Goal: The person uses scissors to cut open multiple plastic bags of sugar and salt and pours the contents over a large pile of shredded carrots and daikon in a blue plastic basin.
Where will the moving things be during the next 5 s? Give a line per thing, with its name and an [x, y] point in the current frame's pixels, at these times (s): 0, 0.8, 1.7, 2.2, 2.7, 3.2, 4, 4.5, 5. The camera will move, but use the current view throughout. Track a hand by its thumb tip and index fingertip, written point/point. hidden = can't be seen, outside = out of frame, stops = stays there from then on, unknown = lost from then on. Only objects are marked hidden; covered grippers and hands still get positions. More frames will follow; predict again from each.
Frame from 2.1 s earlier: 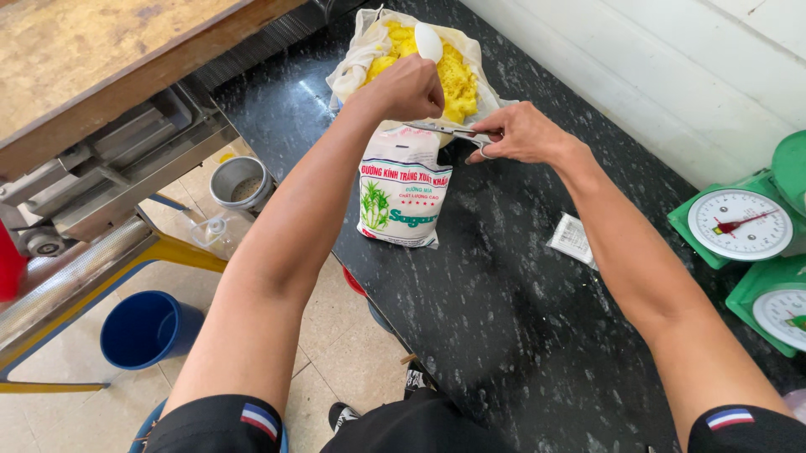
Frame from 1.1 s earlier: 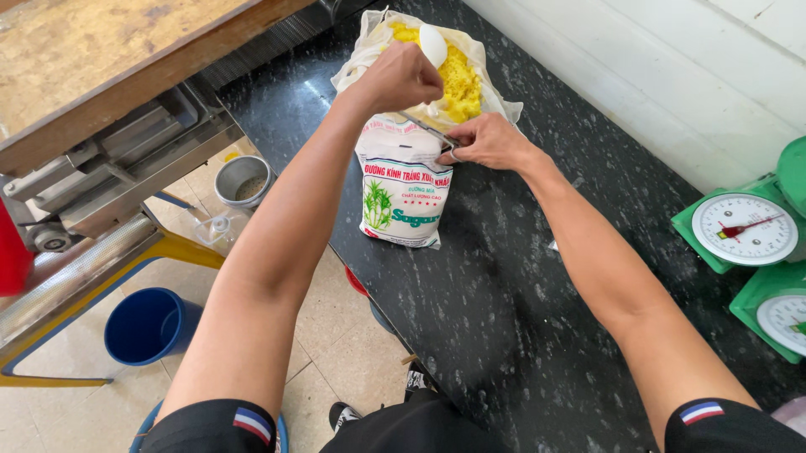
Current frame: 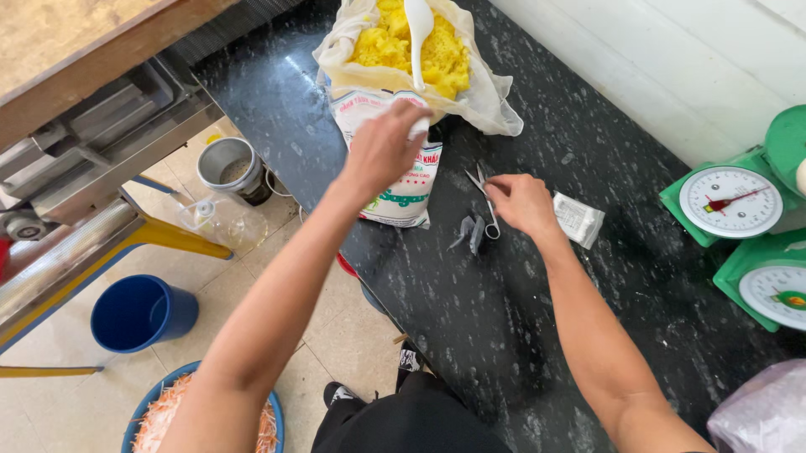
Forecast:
metal scissors: [486, 199] [472, 217] hidden hidden hidden hidden hidden hidden hidden
printed plastic sugar bag: [403, 180] [275, 218] outside [119, 433] [171, 391] [157, 386] [217, 349] [191, 351] [171, 351]
left hand: [423, 142]/[427, 123] [210, 204]/[213, 199] outside outside outside outside outside stops
right hand: [489, 191]/[488, 183] [307, 281]/[315, 210] outside [111, 429]/[100, 430] [158, 389]/[155, 384] [147, 388]/[147, 375] [206, 344]/[206, 334] [183, 351]/[185, 337] [159, 352]/[162, 335]

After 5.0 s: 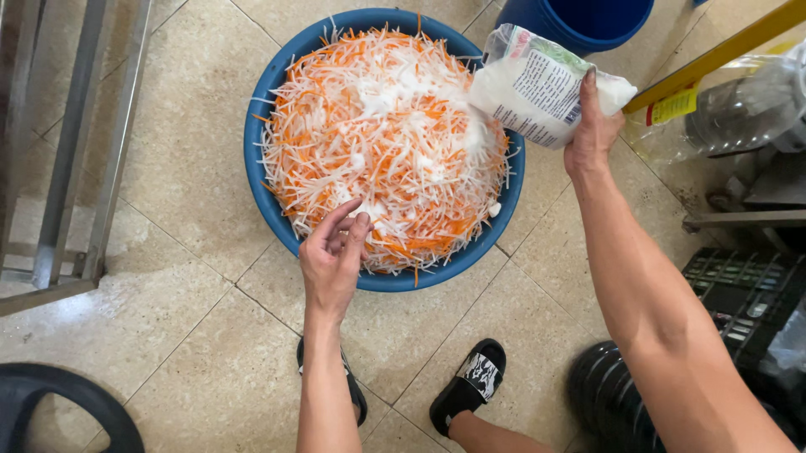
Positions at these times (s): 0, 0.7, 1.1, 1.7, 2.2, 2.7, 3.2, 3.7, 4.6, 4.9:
printed plastic sugar bag: [542, 88] [510, 103] [500, 110] [488, 134] [484, 132] [492, 129] [498, 105] [492, 71] [472, 73] [462, 73]
left hand: [366, 220]/[360, 203] [367, 220]/[361, 203] [377, 215]/[380, 207] [440, 136]/[437, 129] [438, 132]/[436, 124] [455, 132]/[446, 115] [411, 183]/[414, 171] [342, 243]/[348, 232] [324, 233]/[329, 216] [325, 233]/[330, 216]
right hand: [589, 78]/[589, 76] [562, 81]/[557, 72] [557, 86]/[552, 79] [544, 129]/[525, 120] [546, 128]/[526, 120] [553, 129]/[540, 118] [563, 100]/[556, 94] [543, 60]/[540, 57] [528, 53]/[523, 50] [512, 48]/[505, 47]

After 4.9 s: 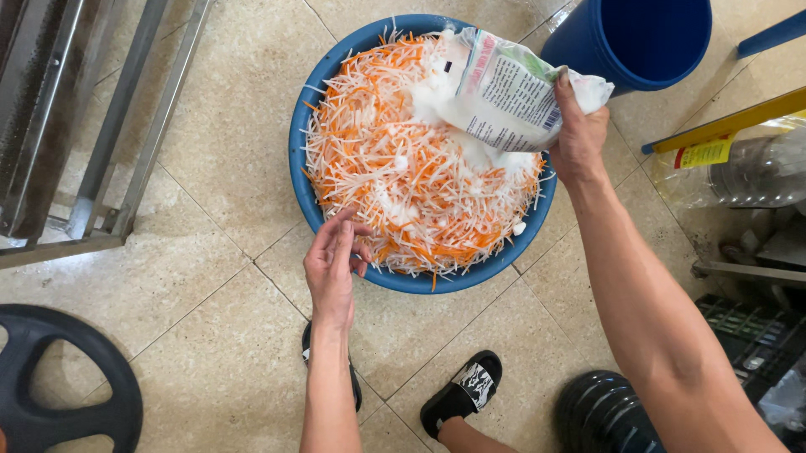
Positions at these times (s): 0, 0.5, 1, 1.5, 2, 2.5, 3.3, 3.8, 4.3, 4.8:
printed plastic sugar bag: [510, 93] [499, 90] [502, 134] [506, 188] [541, 221] [550, 212] [516, 199] [514, 201] [509, 197] [504, 184]
left hand: [347, 227]/[354, 210] [349, 229]/[355, 212] [351, 235]/[358, 221] [368, 265]/[375, 251] [399, 296]/[405, 282] [437, 291]/[444, 279] [462, 214]/[486, 211] [457, 219]/[475, 204] [455, 225]/[458, 210] [452, 227]/[479, 217]
right hand: [565, 77]/[557, 75] [546, 71]/[539, 75] [548, 117]/[541, 118] [552, 182]/[547, 180] [582, 221]/[578, 219] [593, 211]/[585, 206] [575, 179]/[546, 192] [543, 241]/[588, 186] [568, 261]/[568, 262] [592, 252]/[596, 245]

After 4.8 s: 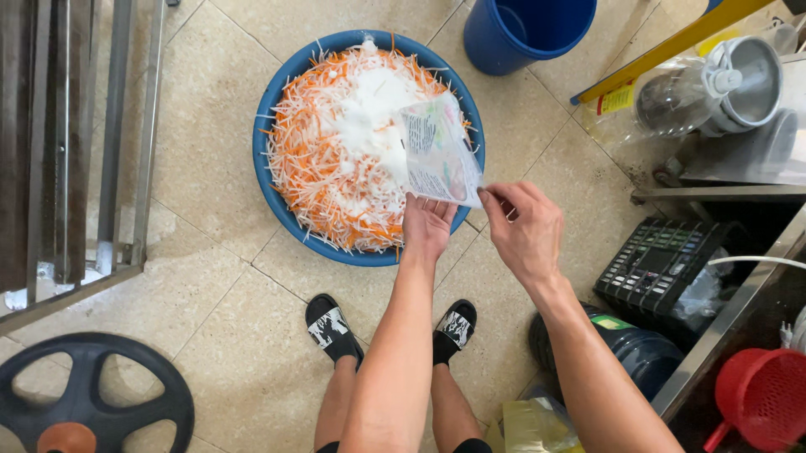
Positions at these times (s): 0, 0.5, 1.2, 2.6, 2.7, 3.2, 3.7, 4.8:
printed plastic sugar bag: [440, 151] [451, 160] [483, 190] outside outside outside outside hidden
printed plastic sugar bag: hidden hidden hidden outside outside outside outside [461, 183]
left hand: [409, 192]/[433, 181] [411, 187]/[435, 181] [437, 182]/[441, 178] outside outside outside unknown
right hand: [483, 197]/[488, 192] [493, 218]/[497, 212] [500, 267]/[493, 271] outside outside outside outside [519, 187]/[490, 166]

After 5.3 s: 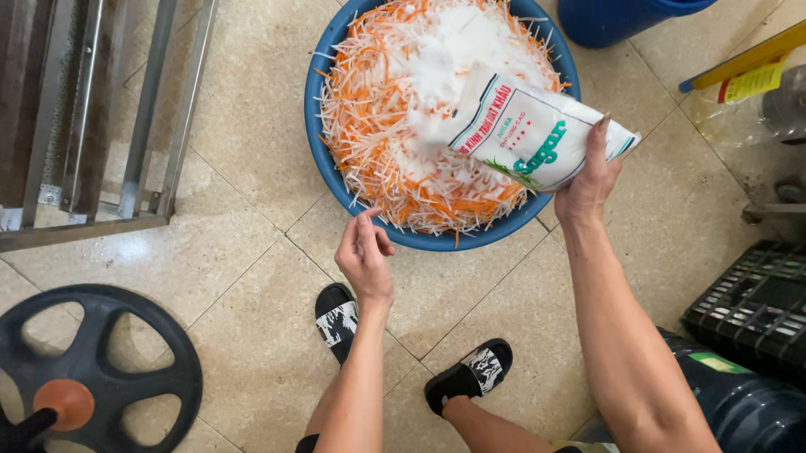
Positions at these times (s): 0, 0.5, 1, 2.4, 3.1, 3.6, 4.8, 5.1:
printed plastic sugar bag: [531, 132] [540, 136] [563, 186] [587, 90] [554, 86] [567, 132] [558, 112] [581, 98]
left hand: [363, 218]/[382, 213] [373, 220]/[394, 218] [381, 217]/[402, 215] [395, 211]/[411, 210] [398, 210]/[410, 207] [398, 210]/[410, 208] [389, 212]/[403, 209] [389, 213]/[403, 210]
right hand: [608, 123]/[586, 115] [612, 131]/[596, 123] [627, 182]/[613, 176] [663, 84]/[641, 80] [624, 67]/[604, 69] [643, 108]/[622, 123] [631, 87]/[607, 106] [653, 71]/[624, 91]

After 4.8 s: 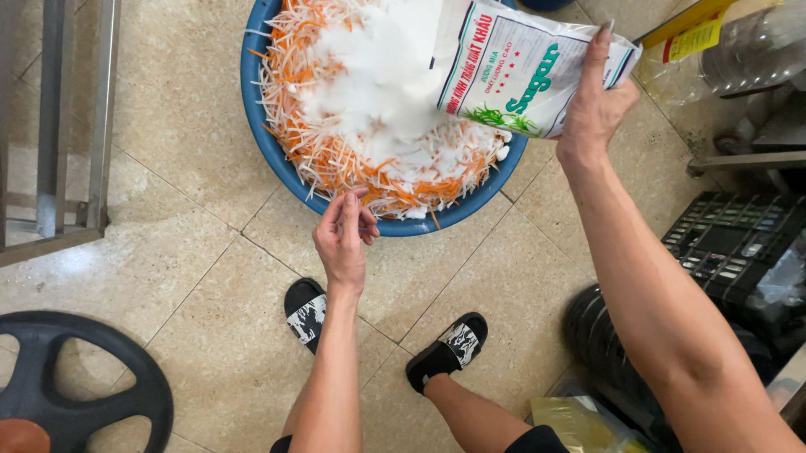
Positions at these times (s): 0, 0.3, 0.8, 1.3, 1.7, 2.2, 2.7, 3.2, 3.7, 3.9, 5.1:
printed plastic sugar bag: [526, 69] [549, 51] [528, 49] [542, 43] outside [513, 3] [499, 4] [490, 43] [479, 110] [473, 115] [510, 115]
left hand: [349, 197]/[365, 192] [349, 199]/[365, 194] [349, 201]/[366, 197] [350, 208]/[366, 202] [358, 222]/[371, 218] [370, 234]/[382, 227] [386, 217]/[396, 214] [394, 166]/[407, 171] [424, 132]/[452, 152] [426, 124]/[460, 122] [439, 114]/[458, 148]
right hand: [603, 34]/[577, 59] [626, 14]/[594, 40] [602, 5]/[575, 38] [609, 1]/[585, 41] outside outside outside [522, 6]/[530, 17] [536, 46]/[535, 86] [503, 105]/[527, 117] [564, 205]/[560, 198]

